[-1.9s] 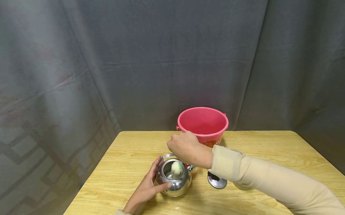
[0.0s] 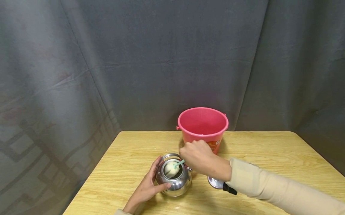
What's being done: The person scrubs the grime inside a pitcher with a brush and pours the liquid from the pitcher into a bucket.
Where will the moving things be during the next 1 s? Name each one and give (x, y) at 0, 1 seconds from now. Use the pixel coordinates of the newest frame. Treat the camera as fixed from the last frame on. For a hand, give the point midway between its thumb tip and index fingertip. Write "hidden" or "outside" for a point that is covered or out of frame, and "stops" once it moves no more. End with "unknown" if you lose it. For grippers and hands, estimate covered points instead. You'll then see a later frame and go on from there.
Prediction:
right hand: (191, 156) (193, 164)

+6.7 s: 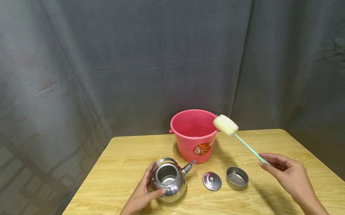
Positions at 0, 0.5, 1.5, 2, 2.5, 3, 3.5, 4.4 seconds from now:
sponge brush with green handle: (246, 145) (257, 140) (262, 146) (260, 148) (258, 150) (258, 151) (258, 151) (260, 154)
right hand: (264, 161) (271, 155) (272, 158) (271, 162) (271, 163) (271, 163) (271, 164) (272, 158)

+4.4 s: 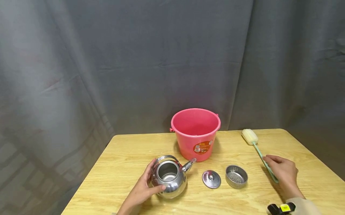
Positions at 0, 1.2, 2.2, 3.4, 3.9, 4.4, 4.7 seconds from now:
left hand: (162, 173) (155, 166) (157, 169) stops
right hand: (272, 158) (222, 155) (193, 169) (182, 173) stops

